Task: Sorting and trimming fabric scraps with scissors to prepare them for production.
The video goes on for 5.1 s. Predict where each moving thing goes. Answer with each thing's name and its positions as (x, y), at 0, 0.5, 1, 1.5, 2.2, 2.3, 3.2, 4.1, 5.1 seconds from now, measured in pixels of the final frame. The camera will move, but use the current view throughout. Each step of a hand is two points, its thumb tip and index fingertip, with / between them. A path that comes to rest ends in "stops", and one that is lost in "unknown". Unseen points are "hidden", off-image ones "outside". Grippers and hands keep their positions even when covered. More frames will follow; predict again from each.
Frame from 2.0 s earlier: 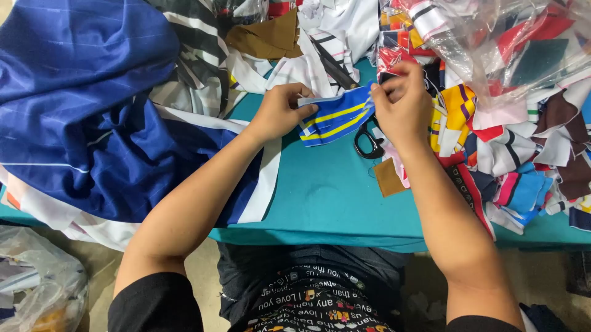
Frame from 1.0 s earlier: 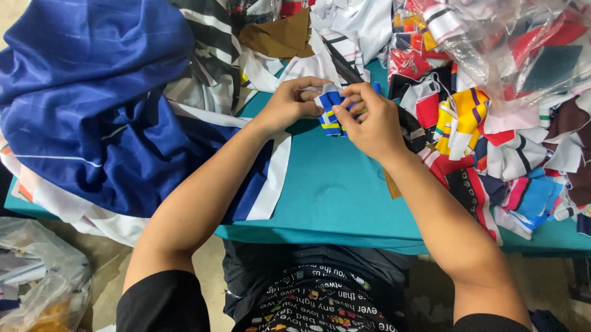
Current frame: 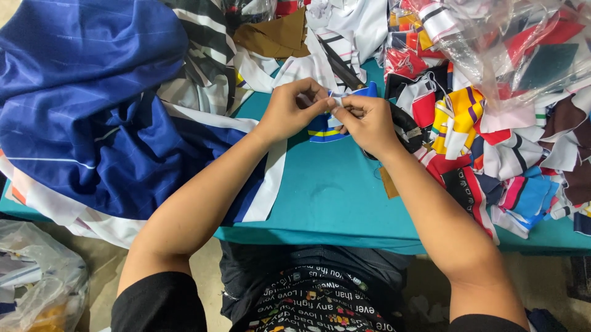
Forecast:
blue fabric strip with yellow stripes: (329, 120) (330, 119) (330, 120) (348, 115) (345, 101) (349, 104) (372, 106) (384, 115) (385, 114)
left hand: (333, 101)/(329, 99) (328, 98)/(329, 99) (334, 104)/(338, 106) (323, 123)/(321, 111) (267, 70)/(266, 68) (269, 69)/(266, 69) (265, 83)/(264, 70) (275, 111)/(271, 111) (280, 100)/(272, 100)
right hand: (335, 106)/(331, 109) (345, 99)/(337, 106) (337, 97)/(332, 107) (377, 76)/(373, 94) (440, 105)/(442, 103) (455, 112)/(451, 107) (481, 118)/(486, 132) (509, 120)/(505, 119) (509, 119)/(504, 120)

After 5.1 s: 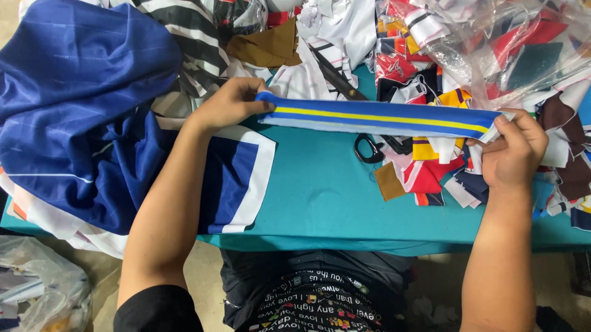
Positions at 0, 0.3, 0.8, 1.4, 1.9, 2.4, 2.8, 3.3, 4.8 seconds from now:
blue fabric strip with yellow stripes: (377, 117) (374, 110) (368, 112) (367, 134) (366, 134) (366, 144) (367, 143) (370, 144) (322, 142)
left hand: (273, 107)/(265, 107) (271, 96)/(267, 78) (266, 87)/(261, 83) (273, 105)/(271, 93) (268, 106)/(277, 108) (267, 128)/(282, 132) (276, 125)/(283, 127) (280, 116)/(283, 112) (277, 93)/(267, 112)
right hand: (499, 118)/(494, 119) (495, 117)/(494, 115) (481, 122)/(482, 130) (472, 126)/(470, 132) (471, 134)/(477, 145) (466, 137)/(466, 139) (468, 132)/(468, 131) (471, 132)/(472, 133) (336, 117)/(336, 111)

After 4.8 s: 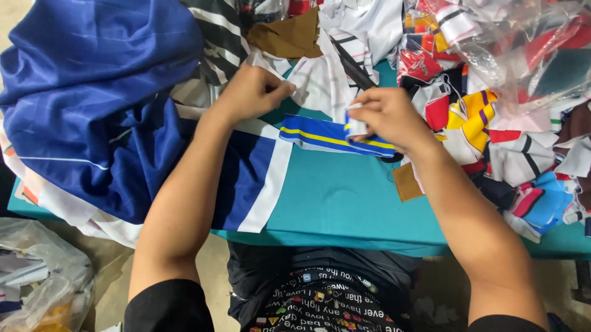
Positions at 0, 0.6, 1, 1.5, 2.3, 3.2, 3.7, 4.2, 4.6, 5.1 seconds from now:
blue fabric strip with yellow stripes: (337, 136) (307, 134) (306, 134) (322, 134) (321, 135) (326, 142) (340, 132) (348, 132) (343, 130) (321, 144)
left hand: (293, 84)/(282, 104) (291, 112)/(284, 113) (292, 104)/(284, 109) (288, 128)/(291, 114) (296, 127)/(303, 114) (330, 138)/(339, 138) (326, 127)/(331, 128) (329, 131)/(332, 134) (325, 133)/(341, 122) (336, 111)/(337, 134)
right hand: (353, 112)/(352, 105) (302, 120)/(297, 112) (316, 130)/(307, 126) (371, 123)/(373, 119) (351, 132)/(354, 121) (343, 143)/(336, 139) (360, 127)/(357, 123) (368, 117)/(366, 116) (370, 107)/(376, 89) (331, 135)/(336, 110)

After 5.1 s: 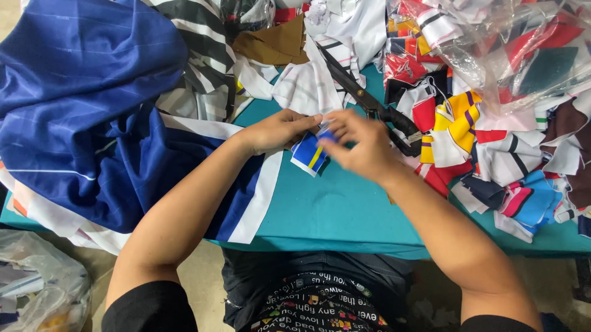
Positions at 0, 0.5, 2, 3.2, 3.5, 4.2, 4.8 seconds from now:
blue fabric strip with yellow stripes: (312, 151) (320, 148) (312, 160) (311, 158) (315, 158) (319, 157) (326, 150)
left hand: (325, 118)/(328, 140) (323, 133)/(331, 139) (318, 145)/(330, 154) (322, 145)/(325, 157) (324, 142)/(327, 154) (323, 147)/(319, 153) (326, 144)/(321, 144)
right hand: (321, 141)/(325, 117) (332, 134)/(331, 108) (330, 154)/(332, 147) (324, 157)/(328, 146) (324, 154)/(326, 143) (327, 152)/(341, 157) (334, 149)/(342, 151)

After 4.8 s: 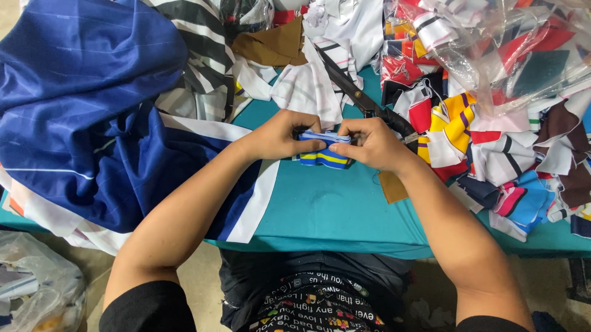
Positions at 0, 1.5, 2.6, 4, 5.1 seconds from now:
blue fabric strip with yellow stripes: (324, 150) (318, 138) (331, 131) hidden outside
clear plastic bag of fabric scraps: (497, 53) (497, 53) (497, 53) (517, 27) (533, 32)
left hand: (325, 144)/(319, 144) (312, 120)/(326, 125) (326, 131)/(326, 122) outside/(489, 7) (473, 264)/(499, 267)
right hand: (332, 149)/(340, 151) (318, 146)/(313, 133) (342, 128)/(332, 125) (521, 7)/outside (403, 279)/(411, 252)

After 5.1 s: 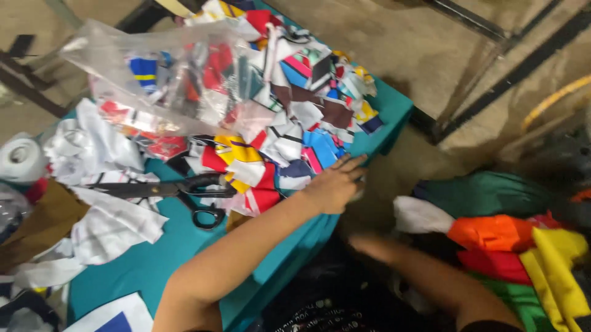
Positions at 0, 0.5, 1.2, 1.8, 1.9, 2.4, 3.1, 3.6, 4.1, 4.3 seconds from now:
black, red and white lettered fabric strip: hidden hidden (298, 152) (280, 143) (271, 150) (179, 194) (149, 201) (143, 210) (139, 215) (151, 226)
left hand: (348, 201)/(359, 188) (348, 187)/(359, 180) (305, 110)/(291, 128) (282, 152)/(273, 158) (273, 161)/(262, 169) (149, 215)/(149, 216) (121, 221)/(118, 211) (149, 225)/(142, 218) (108, 218)/(115, 219) (106, 220)/(114, 217)
right hand: (343, 243)/(334, 216) (342, 229)/(346, 227) (311, 182)/(325, 113) (289, 161)/(278, 130) (283, 147)/(278, 145) (201, 178)/(187, 174) (161, 204)/(155, 207) (160, 188)/(147, 196) (157, 211)/(161, 220) (175, 231)/(169, 220)

